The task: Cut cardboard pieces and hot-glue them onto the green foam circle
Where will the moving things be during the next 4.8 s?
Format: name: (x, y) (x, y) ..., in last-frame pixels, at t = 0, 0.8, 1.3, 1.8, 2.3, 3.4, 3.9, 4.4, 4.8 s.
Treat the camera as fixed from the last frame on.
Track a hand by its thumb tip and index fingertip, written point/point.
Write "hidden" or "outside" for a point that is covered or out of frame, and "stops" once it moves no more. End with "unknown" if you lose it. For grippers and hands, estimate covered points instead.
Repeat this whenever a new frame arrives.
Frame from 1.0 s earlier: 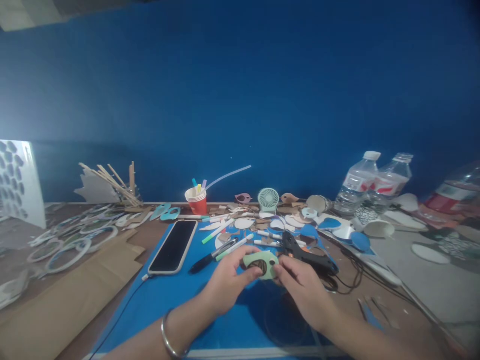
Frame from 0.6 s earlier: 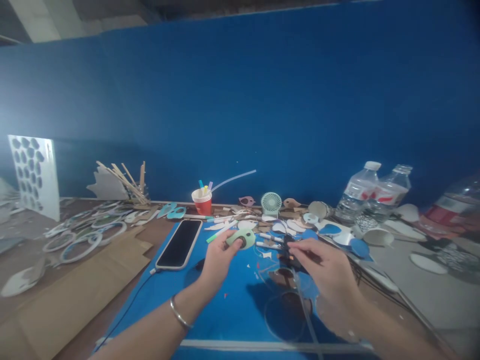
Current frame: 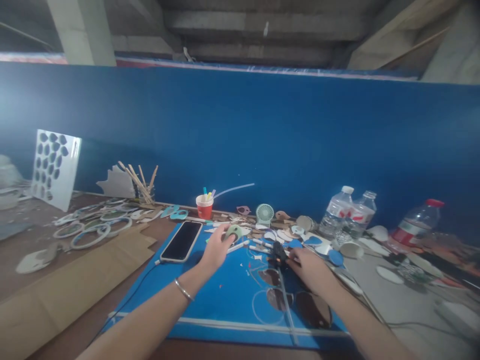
green foam bird shape: (235, 232) (244, 257) (246, 265) (246, 270) stops
black hot glue gun: (280, 254) (292, 246) (279, 263) (276, 272) stops
left hand: (235, 235)/(236, 227) (246, 261)/(243, 254) (247, 271)/(245, 259) (246, 274)/(246, 263) stops
right hand: (292, 258)/(291, 261) (292, 255)/(289, 263) (282, 267)/(281, 287) (280, 275)/(284, 296) (279, 276)/(284, 298) stops

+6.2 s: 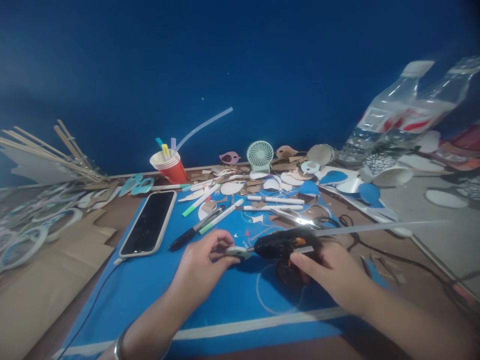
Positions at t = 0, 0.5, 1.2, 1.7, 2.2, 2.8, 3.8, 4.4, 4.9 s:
green foam bird shape: (239, 252) (238, 253) (238, 254) (238, 254) (239, 253) (239, 253) (239, 254) (240, 253) (252, 275)
black hot glue gun: (286, 244) (285, 245) (285, 246) (285, 247) (286, 246) (288, 245) (285, 247) (296, 231) (297, 229)
left hand: (236, 257)/(233, 245) (235, 258)/(234, 247) (236, 258)/(235, 249) (236, 257)/(236, 249) (235, 258)/(236, 248) (236, 258)/(235, 248) (236, 257)/(236, 248) (236, 258)/(236, 248) (255, 278)/(256, 274)
right hand: (291, 252)/(305, 279) (291, 253)/(303, 279) (290, 254)/(301, 278) (289, 254)/(300, 278) (292, 254)/(306, 280) (294, 253)/(303, 277) (291, 255)/(293, 269) (300, 240)/(307, 266) (275, 280)/(272, 250)

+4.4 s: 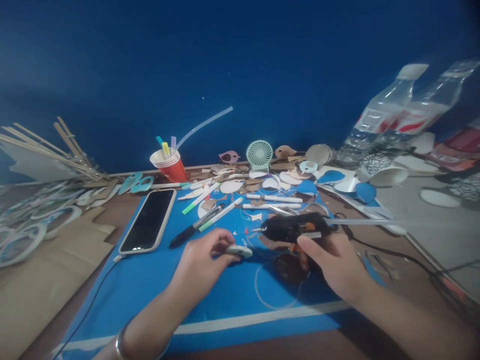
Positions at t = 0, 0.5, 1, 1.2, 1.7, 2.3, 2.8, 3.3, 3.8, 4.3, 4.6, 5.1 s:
green foam bird shape: (239, 250) (251, 270) (260, 271) (259, 278) (252, 275) (237, 247) stops
black hot glue gun: (294, 228) (295, 227) (311, 244) (312, 248) (325, 255) (295, 259) stops
left hand: (235, 254)/(234, 244) (254, 273)/(254, 269) (259, 273)/(256, 271) (260, 279)/(261, 279) (250, 279)/(256, 276) (227, 247)/(234, 243) (230, 249)/(237, 245) (231, 250)/(238, 246) (230, 250)/(237, 246) (229, 247)/(235, 244) (228, 248)/(234, 244) (226, 246)/(231, 242)
right hand: (297, 236)/(304, 262) (273, 275)/(270, 246) (274, 275)/(275, 273) (273, 282)/(273, 280) (289, 261)/(285, 245) (291, 278)/(281, 270) (295, 273)/(285, 279) (296, 275)/(289, 283) (293, 275)/(293, 285) (295, 271)/(295, 288) (294, 273)/(293, 286) (297, 274)/(287, 273)

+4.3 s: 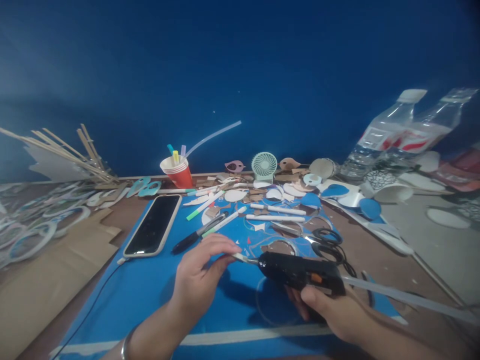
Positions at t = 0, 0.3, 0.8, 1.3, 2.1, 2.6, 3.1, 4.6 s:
green foam bird shape: (240, 257) (240, 257) (238, 256) (220, 237) (223, 242) (222, 241) (221, 247) (226, 265)
black hot glue gun: (301, 273) (301, 272) (300, 271) (304, 234) (311, 215) stops
tiny red triangle: (248, 240) (248, 240) (248, 240) hidden hidden hidden hidden (241, 261)
left hand: (233, 256)/(240, 253) (232, 256)/(238, 253) (230, 254)/(235, 251) (212, 231)/(211, 226) (214, 239)/(217, 237) (214, 237)/(218, 232) (218, 235)/(219, 229) (228, 254)/(226, 244)
right hand: (298, 285)/(298, 304) (298, 287)/(297, 301) (301, 288)/(290, 287) (306, 247)/(299, 231) (258, 237)/(254, 239) (252, 242)/(249, 243) (250, 242)/(250, 242) (247, 259)/(255, 250)

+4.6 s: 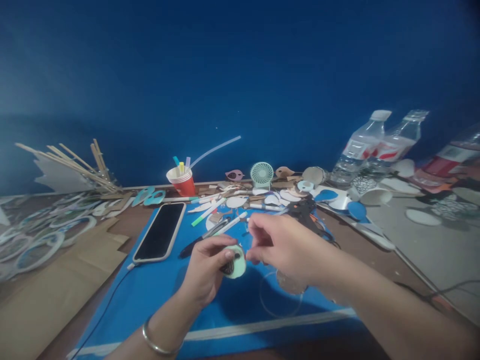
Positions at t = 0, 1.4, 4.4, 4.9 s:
green foam bird shape: (234, 261) (234, 260) (238, 280) (238, 280)
brown cardboard sheet: (60, 282) (60, 282) hidden (112, 237)
right hand: (252, 254)/(259, 246) (254, 252)/(259, 262) unknown

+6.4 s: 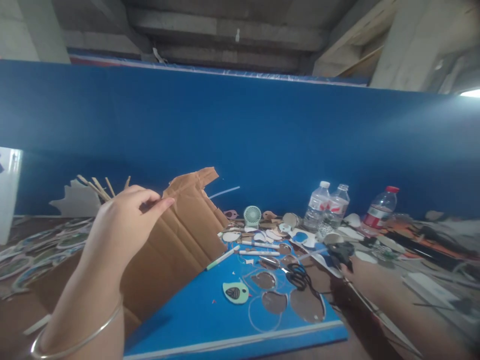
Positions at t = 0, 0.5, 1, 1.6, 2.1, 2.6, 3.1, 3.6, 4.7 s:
black hot glue gun: (341, 255) (346, 267) stops
brown cardboard sheet: (160, 255) (172, 259) (185, 262) (222, 207) (210, 216) (202, 218) (195, 221) (194, 221) (188, 222)
black-handled scissors: (289, 271) (290, 266) (300, 258) (277, 233) (274, 230) (249, 262) stops
left hand: (171, 201)/(160, 208) (187, 204)/(176, 212) (189, 203)/(181, 218) (224, 230)/(219, 235) (240, 231)/(238, 254) unknown
right hand: (344, 264)/(351, 272) (305, 271)/(301, 269) (297, 271)/(297, 269) (258, 229)/(260, 239) (258, 234)/(259, 241) (239, 267)/(239, 269) (239, 265)/(235, 267) (238, 265)/(240, 275) (238, 267)/(249, 280)

